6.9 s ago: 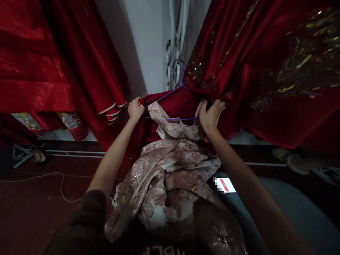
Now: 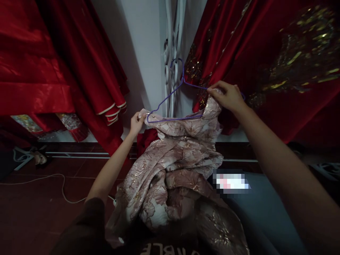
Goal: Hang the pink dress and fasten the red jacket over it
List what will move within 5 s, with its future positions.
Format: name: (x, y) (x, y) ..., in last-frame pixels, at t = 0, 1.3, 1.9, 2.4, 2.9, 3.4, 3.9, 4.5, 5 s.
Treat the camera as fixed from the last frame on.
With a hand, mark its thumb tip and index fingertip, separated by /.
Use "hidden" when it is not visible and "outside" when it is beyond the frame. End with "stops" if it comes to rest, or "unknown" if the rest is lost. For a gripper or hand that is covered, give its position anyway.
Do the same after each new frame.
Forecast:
red jacket with gold clasps: (147, 140) (147, 140) (137, 132) (149, 125) (151, 126) (149, 123) (146, 121) (153, 117) (171, 112)
purple wire hanger: (183, 91) (180, 92) stops
left hand: (146, 116)/(145, 117) (146, 114)/(145, 117) (144, 107)/(143, 109) (163, 89)/(159, 92) (165, 92)/(160, 96) unknown
right hand: (208, 91)/(209, 92) (202, 96)/(201, 99) (202, 94)/(204, 100) (200, 96)/(203, 102) (197, 94)/(204, 102) (177, 107)/(171, 108) (177, 110)/(170, 115) (178, 113)/(179, 111) (197, 100)/(195, 96)

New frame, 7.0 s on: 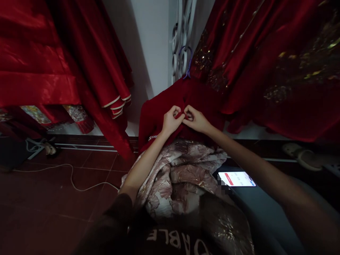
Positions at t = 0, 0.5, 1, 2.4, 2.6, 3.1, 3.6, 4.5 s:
left hand: (184, 115)/(183, 113) (180, 117)/(181, 112) (182, 117)/(183, 114) (185, 122)/(185, 116) (185, 121)/(185, 117) (183, 121)/(184, 118) (181, 120)/(183, 117) (181, 118)/(183, 115)
right hand: (181, 122)/(186, 117) (186, 122)/(185, 116) (184, 117)/(184, 113) (188, 120)/(186, 117) (187, 120)/(186, 117) (185, 120)/(184, 116) (184, 120)/(185, 116) (183, 118)/(183, 115)

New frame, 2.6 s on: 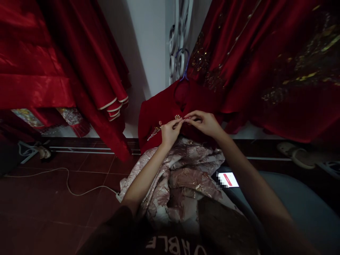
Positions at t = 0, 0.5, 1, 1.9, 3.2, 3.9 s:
left hand: (184, 122)/(184, 119) (182, 123)/(182, 119) (180, 122)/(182, 118) (180, 120)/(182, 117) (178, 122)/(178, 118) (186, 128)/(185, 133)
right hand: (186, 122)/(185, 119) (184, 122)/(183, 118) (183, 122)/(184, 117) (181, 120)/(182, 117) (184, 120)/(187, 116) (190, 124)/(192, 127)

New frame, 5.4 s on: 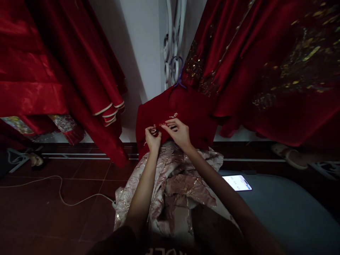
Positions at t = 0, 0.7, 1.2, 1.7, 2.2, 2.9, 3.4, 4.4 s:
left hand: (160, 132)/(154, 129) (158, 130)/(156, 127) (159, 132)/(158, 128) (155, 132)/(155, 130) (155, 150)/(151, 138) (165, 137)/(164, 134) (166, 140)/(167, 138) (167, 143)/(166, 141)
right hand: (164, 126)/(166, 123) (161, 129)/(161, 127) (161, 129)/(161, 127) (166, 131)/(162, 129) (175, 147)/(177, 143) (183, 131)/(188, 130) (171, 137)/(175, 137) (171, 140)/(169, 140)

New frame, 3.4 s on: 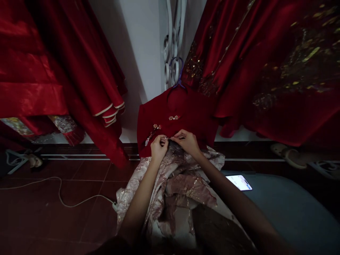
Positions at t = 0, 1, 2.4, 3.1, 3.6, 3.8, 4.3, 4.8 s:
left hand: (167, 140)/(167, 138) (167, 144)/(167, 141) (167, 144)/(166, 142) (168, 145)/(166, 146) (168, 146)/(166, 143) (168, 146)/(167, 144) (169, 145)/(167, 145) (162, 133)/(164, 137)
right hand: (172, 137)/(175, 137) (172, 140)/(170, 140) (171, 141)/(174, 141) (170, 144)/(173, 143) (171, 144)/(171, 142) (171, 143)/(171, 142) (171, 143)/(172, 141) (176, 146)/(174, 144)

